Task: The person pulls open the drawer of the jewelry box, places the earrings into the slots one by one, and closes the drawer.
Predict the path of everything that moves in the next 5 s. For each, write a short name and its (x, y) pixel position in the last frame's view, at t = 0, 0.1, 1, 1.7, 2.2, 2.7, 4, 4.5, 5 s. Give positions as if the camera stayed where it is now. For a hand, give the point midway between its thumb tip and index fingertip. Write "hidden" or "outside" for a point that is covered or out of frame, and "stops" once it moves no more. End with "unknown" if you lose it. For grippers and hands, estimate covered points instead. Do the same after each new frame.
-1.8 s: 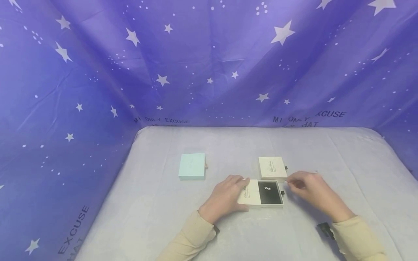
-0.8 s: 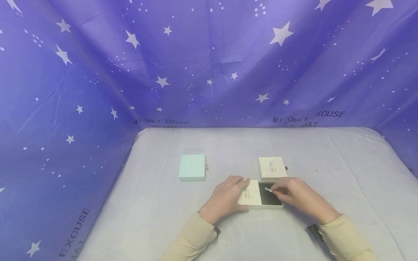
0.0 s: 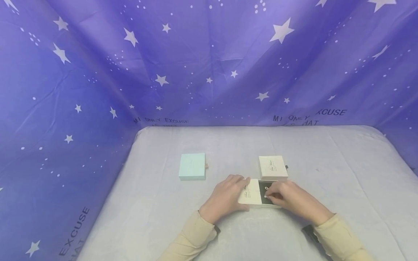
right hand: (273, 199) (273, 200) (273, 200) (286, 188) (288, 192) (288, 194) (269, 193) (266, 189) (260, 192)

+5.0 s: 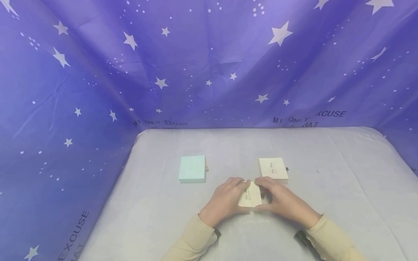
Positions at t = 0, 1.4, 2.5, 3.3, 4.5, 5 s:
cream drawer jewelry box: (250, 195) (242, 177) (242, 173) stops
left hand: (256, 197) (247, 178) (246, 174) (218, 165) (200, 170) (202, 170)
right hand: (261, 195) (252, 180) (250, 173) (228, 167) (209, 174) (209, 173)

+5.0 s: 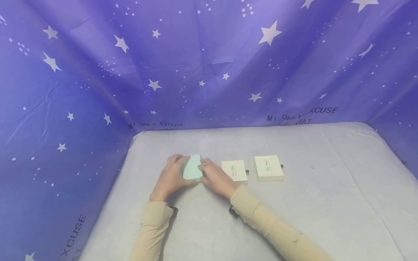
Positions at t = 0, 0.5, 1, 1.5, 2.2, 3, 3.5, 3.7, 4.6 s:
mint green drawer jewelry box: (191, 168) (196, 167) (208, 175) (218, 183) (229, 194) (234, 195) stops
left hand: (198, 171) (202, 170) (213, 178) (223, 186) (235, 196) (239, 197) (240, 201) stops
right hand: (205, 173) (210, 173) (224, 182) (235, 190) (247, 202) (250, 202) (256, 199) stops

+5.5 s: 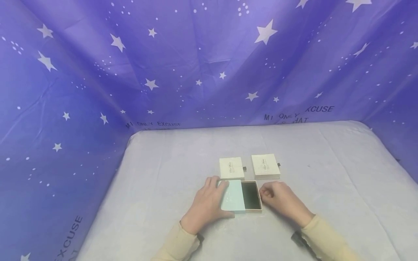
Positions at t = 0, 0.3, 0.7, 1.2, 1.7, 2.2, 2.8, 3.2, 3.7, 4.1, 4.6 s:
right hand: (267, 197) (269, 198) (272, 198) (272, 196) (282, 181) (297, 166) (305, 162) (307, 167) (310, 166) (310, 164) (310, 158)

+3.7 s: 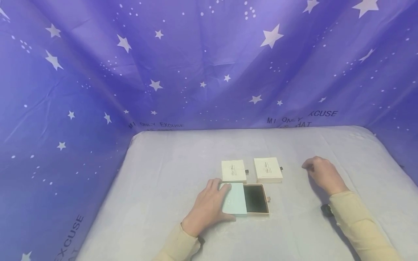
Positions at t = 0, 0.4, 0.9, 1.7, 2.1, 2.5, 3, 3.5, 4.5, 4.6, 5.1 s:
small star stud earring: hidden hidden hidden hidden (297, 168) (288, 169) (275, 176) (265, 188) (253, 198) stops
right hand: (313, 170) (313, 168) (313, 162) (312, 164) (304, 167) (295, 170) (283, 178) (272, 191) (260, 202) stops

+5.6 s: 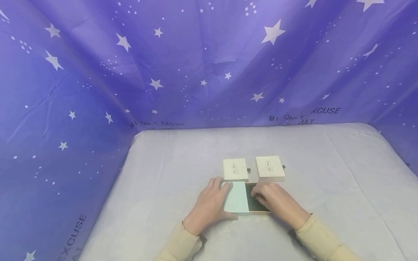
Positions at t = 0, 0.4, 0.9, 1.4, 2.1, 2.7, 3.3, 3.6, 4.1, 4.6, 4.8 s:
right hand: (260, 199) (263, 197) (277, 184) (292, 177) (313, 174) (325, 176) stops

